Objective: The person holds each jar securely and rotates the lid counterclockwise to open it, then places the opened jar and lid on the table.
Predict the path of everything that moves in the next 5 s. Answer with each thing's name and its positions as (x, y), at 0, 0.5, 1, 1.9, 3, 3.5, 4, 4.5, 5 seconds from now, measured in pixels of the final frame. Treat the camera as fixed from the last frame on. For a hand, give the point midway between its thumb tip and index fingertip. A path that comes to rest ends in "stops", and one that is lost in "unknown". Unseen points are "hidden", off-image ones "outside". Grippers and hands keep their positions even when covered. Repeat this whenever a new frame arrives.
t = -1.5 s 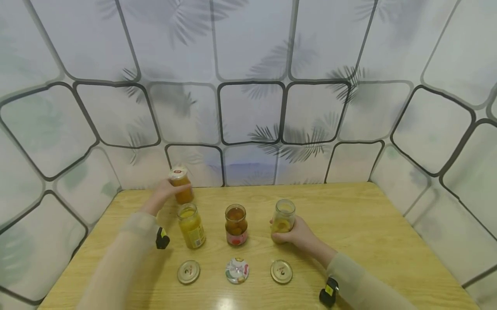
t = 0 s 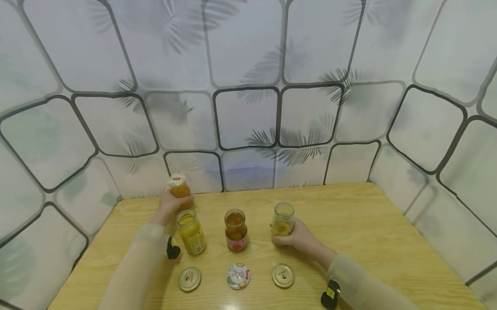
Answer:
glass jar of orange fruit: (182, 193) (181, 193) (179, 193) (172, 179) (194, 168) (206, 167) (223, 172) (239, 179) (252, 191)
white lid with red logo: (177, 179) (177, 180) (175, 180) (167, 163) (188, 147) (202, 146) (220, 150) (238, 156) (252, 169)
left hand: (187, 192) (186, 193) (183, 193) (178, 179) (202, 167) (215, 169) (233, 175) (249, 183) (260, 195)
right hand: (272, 230) (272, 230) (273, 230) (272, 231) (273, 230) (278, 220) (282, 198) (271, 177) (260, 170)

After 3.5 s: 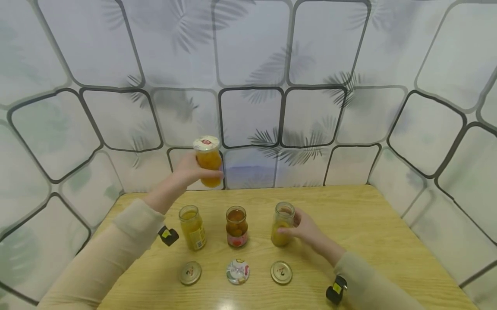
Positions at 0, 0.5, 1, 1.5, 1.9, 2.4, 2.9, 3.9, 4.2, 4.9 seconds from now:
glass jar of orange fruit: (210, 164) (226, 169) (242, 176) (254, 189) (264, 199) (266, 206) (267, 205) (270, 210) stops
white lid with red logo: (207, 143) (224, 147) (241, 154) (255, 167) (266, 177) (267, 183) (270, 179) (272, 186) stops
left hand: (218, 166) (236, 172) (252, 181) (262, 193) (268, 205) (271, 212) (274, 209) (277, 213) stops
right hand: (278, 218) (282, 197) (273, 176) (263, 168) (255, 174) (248, 182) (253, 182) (257, 188) (262, 185) (265, 184)

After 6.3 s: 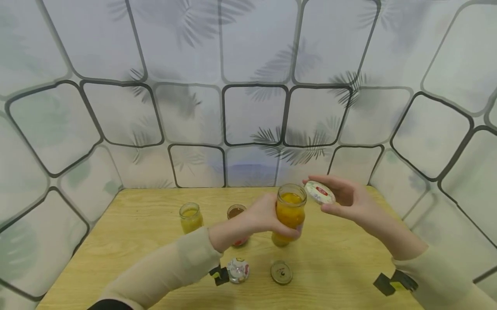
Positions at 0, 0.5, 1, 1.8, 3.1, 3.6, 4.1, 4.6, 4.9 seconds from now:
glass jar of orange fruit: (290, 212) (302, 219) (310, 227) (322, 236) (328, 231) (328, 231) (326, 227) (327, 224) (327, 223)
white lid with red logo: (320, 192) (328, 201) (338, 211) (354, 231) (345, 260) (341, 268) stops
left hand: (297, 224) (308, 231) (315, 241) (329, 246) (334, 239) (333, 238) (330, 232) stops
right hand: (314, 191) (321, 199) (331, 209) (347, 227) (340, 258) (334, 266) stops

